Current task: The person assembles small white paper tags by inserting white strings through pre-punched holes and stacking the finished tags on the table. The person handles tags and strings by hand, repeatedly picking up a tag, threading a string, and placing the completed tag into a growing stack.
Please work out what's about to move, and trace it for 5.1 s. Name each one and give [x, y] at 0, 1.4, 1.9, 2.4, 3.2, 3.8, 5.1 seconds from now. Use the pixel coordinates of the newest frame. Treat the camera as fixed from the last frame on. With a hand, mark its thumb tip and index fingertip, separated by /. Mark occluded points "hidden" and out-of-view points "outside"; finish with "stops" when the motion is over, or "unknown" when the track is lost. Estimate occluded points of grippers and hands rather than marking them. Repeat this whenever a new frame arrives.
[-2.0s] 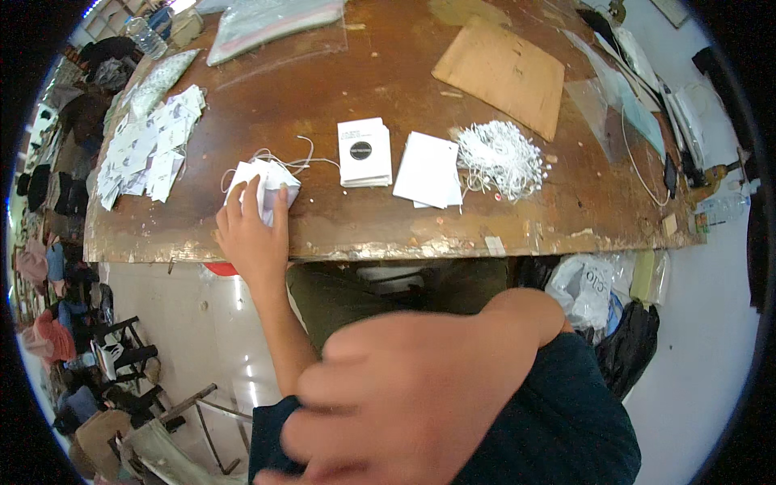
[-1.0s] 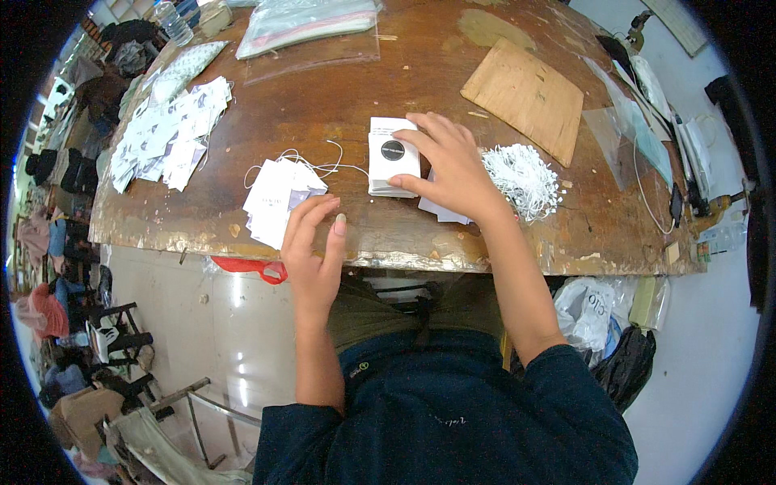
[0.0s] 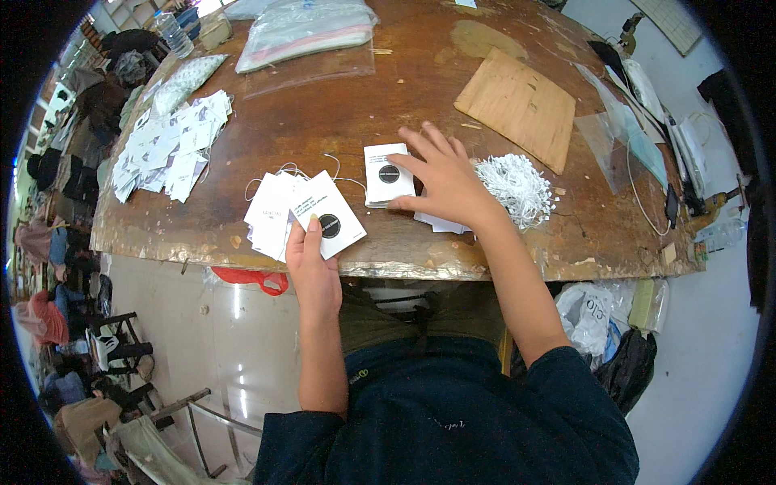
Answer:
white printed tag with black circle: [327, 216] hidden hidden hidden [424, 241] [424, 239] [441, 262]
plain white tag: [434, 218] [393, 244] [393, 243] [394, 245] [384, 250] [386, 249] [401, 265]
bundle of white strings: [517, 189] [517, 189] [517, 189] [517, 189] [526, 175] [515, 179] [520, 187]
left hand: [309, 220]/[317, 204] [395, 243]/[403, 233] [394, 245]/[400, 233] [393, 246]/[397, 232] [387, 235]/[386, 226] [388, 237]/[389, 230] [405, 254]/[404, 240]
right hand: [398, 201]/[399, 154] [417, 225]/[414, 215] [420, 220]/[414, 213] [419, 219]/[413, 214] [524, 171]/[530, 163] [544, 181]/[547, 176] [533, 204]/[545, 164]

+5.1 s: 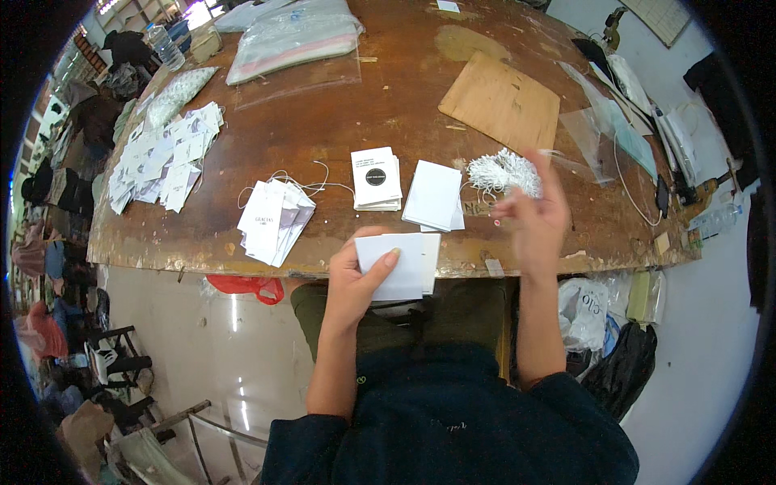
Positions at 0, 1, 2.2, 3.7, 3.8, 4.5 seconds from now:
white printed tag with black circle: [430, 261] [446, 300] [402, 231] [265, 207] stops
plain white tag: [392, 267] [413, 300] [376, 257] [296, 225] [296, 224] hidden
white string: [509, 204] [422, 231] [410, 238] hidden hidden hidden
left hand: [394, 255]/[393, 241] [415, 293]/[417, 280] [374, 243]/[367, 224] [309, 232]/[298, 219] [305, 227]/[288, 212] [322, 218]/[317, 210]
right hand: [518, 199]/[528, 159] [442, 218]/[428, 191] [419, 236]/[416, 237] [399, 182]/[403, 162] [390, 188]/[393, 160] [378, 197]/[385, 153]

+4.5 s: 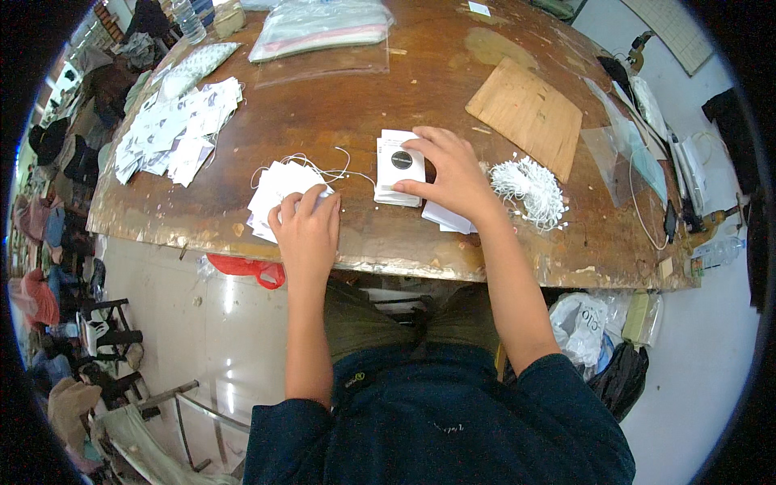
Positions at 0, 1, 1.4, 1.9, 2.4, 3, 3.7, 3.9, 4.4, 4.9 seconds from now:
white printed tag with black circle: [401, 161] [369, 227] [397, 227] [436, 227] [438, 202] [429, 220] [427, 223] [448, 256] [405, 214] [393, 199]
plain white tag: [444, 215] [452, 190] [391, 237] [396, 232] [400, 235] [398, 230] [393, 235] [409, 255] [371, 233] [377, 236]
bundle of white strings: [529, 190] [529, 190] [529, 190] [529, 190] [529, 190] [509, 183] [531, 187] stops
white string: hidden hidden hidden hidden hidden hidden [570, 136] [433, 193] [492, 195] [405, 209]
left hand: [337, 207]/[333, 197] [358, 221]/[368, 208] [347, 222]/[385, 211] [400, 233]/[403, 223] [405, 234]/[407, 227] [401, 224]/[402, 216] [395, 222]/[396, 214] [408, 243]/[414, 227] [372, 224]/[370, 205] [381, 229]/[379, 217]
right hand: [398, 191]/[409, 147] [453, 221]/[463, 180] [406, 283]/[389, 219] [432, 206]/[422, 208] [428, 203]/[417, 207] [508, 152]/[518, 148] [566, 124]/[564, 113] [456, 204]/[442, 184] [512, 195]/[515, 206] [409, 213]/[410, 209]

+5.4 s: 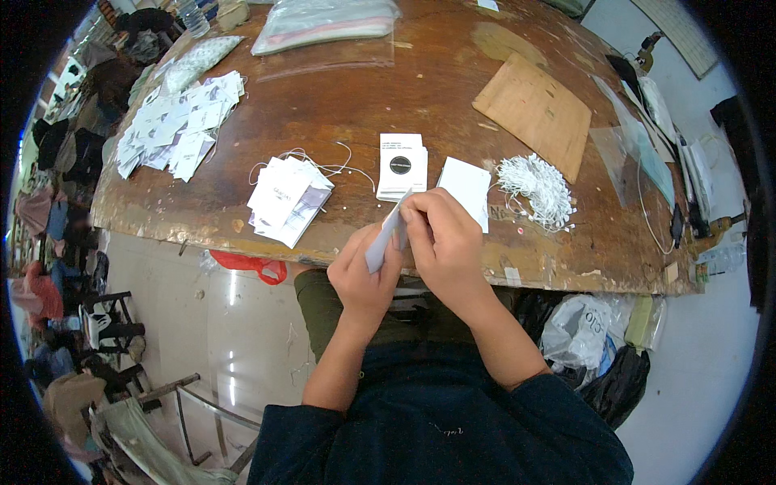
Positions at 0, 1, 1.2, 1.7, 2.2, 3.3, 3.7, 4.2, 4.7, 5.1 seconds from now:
white printed tag with black circle: [394, 230] [291, 192] stops
plain white tag: [381, 241] hidden hidden [317, 224] stops
white printed tag with black circle: [401, 162] [401, 164] [406, 155] [416, 175] [375, 228] [427, 209] [420, 203] [420, 215] [421, 225] [423, 228]
plain white tag: [466, 183] [466, 183] [466, 183] [466, 183] [457, 191] [393, 242] [397, 247] [400, 245] [393, 240] [392, 242]
left hand: [392, 234]/[381, 219] [356, 216]/[336, 192] [357, 222]/[346, 201] [365, 233]/[363, 200] [367, 224]/[371, 207] [395, 238]/[400, 223] [400, 243]/[399, 212] [398, 239]/[402, 224] [388, 231]/[391, 219] [387, 233]/[389, 219]
right hand: [406, 211]/[409, 211] [397, 196]/[403, 147] [402, 187]/[408, 135] [407, 225]/[410, 150] [455, 226]/[466, 180] [430, 210]/[416, 218] [425, 208]/[414, 211] [417, 215]/[413, 214] [558, 171]/[559, 171] [587, 161]/[593, 156]

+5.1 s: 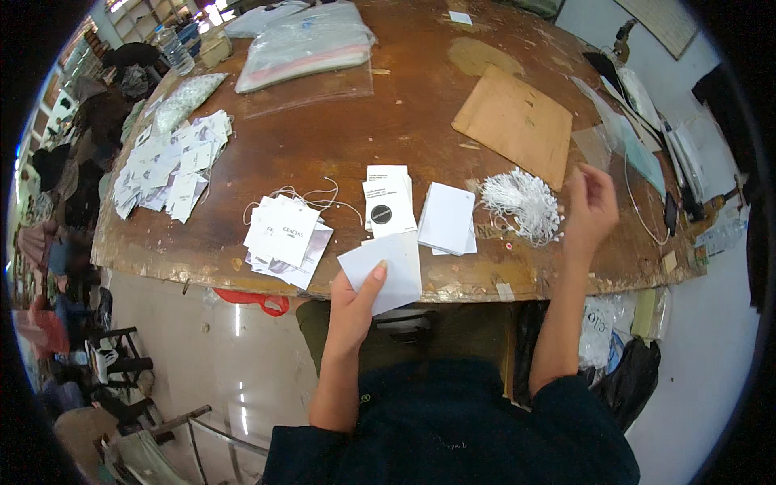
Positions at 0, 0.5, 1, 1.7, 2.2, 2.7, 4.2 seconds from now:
white printed tag with black circle: [412, 255] [410, 255] [407, 252] [433, 280] [410, 281] [380, 253] [352, 257]
plain white tag: [380, 274] [375, 273] [375, 274] [401, 291] [382, 291] [352, 273] [391, 287]
white string: hidden hidden [554, 165] [489, 195] [418, 228] [464, 228] [381, 257]
left hand: [377, 263]/[379, 249] [376, 263]/[378, 249] [375, 265]/[378, 252] [398, 275]/[404, 253] [381, 278]/[388, 251] [346, 264]/[342, 244] [381, 279]/[384, 267]
right hand: [569, 168]/[575, 162] [533, 180]/[542, 175] [567, 167]/[560, 161] [409, 250]/[390, 215] [419, 231]/[415, 227] [478, 220]/[473, 229] [386, 253]/[381, 253]

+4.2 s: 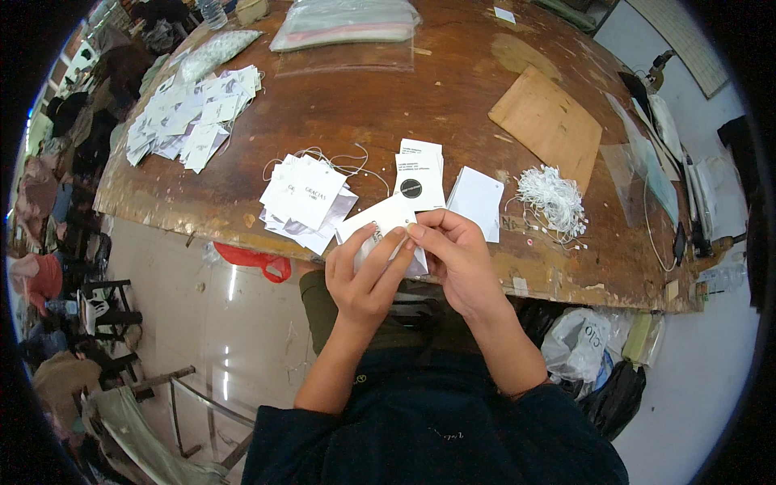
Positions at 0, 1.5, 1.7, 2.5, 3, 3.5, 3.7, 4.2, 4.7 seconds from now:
white printed tag with black circle: [377, 227] [391, 224] [386, 241] [305, 191] stops
plain white tag: [413, 263] [406, 268] [424, 276] hidden hidden hidden hidden hidden hidden
white printed tag with black circle: [417, 181] [417, 181] [417, 181] [415, 180] [387, 222] [386, 222] [387, 222] [387, 222] [419, 200]
plain white tag: [475, 200] [475, 200] [475, 200] [475, 200] [472, 202] [491, 178] [478, 177] [477, 188] [408, 243]
white string: [406, 232] [421, 224] hidden hidden hidden hidden hidden hidden hidden
left hand: [402, 254]/[408, 242] [395, 249]/[402, 241] [404, 265]/[414, 257] [380, 223]/[374, 208] [380, 226]/[385, 205] [363, 218]/[382, 205] [369, 217]/[386, 204] [355, 216]/[386, 206] [408, 235]/[412, 222]
right hand: [413, 227]/[407, 227] [416, 228]/[416, 228] [412, 221]/[421, 235] [415, 217]/[418, 162] [465, 233]/[482, 181] [482, 217]/[500, 174] [469, 210]/[485, 170] [471, 231]/[490, 161] [438, 212]/[431, 205]

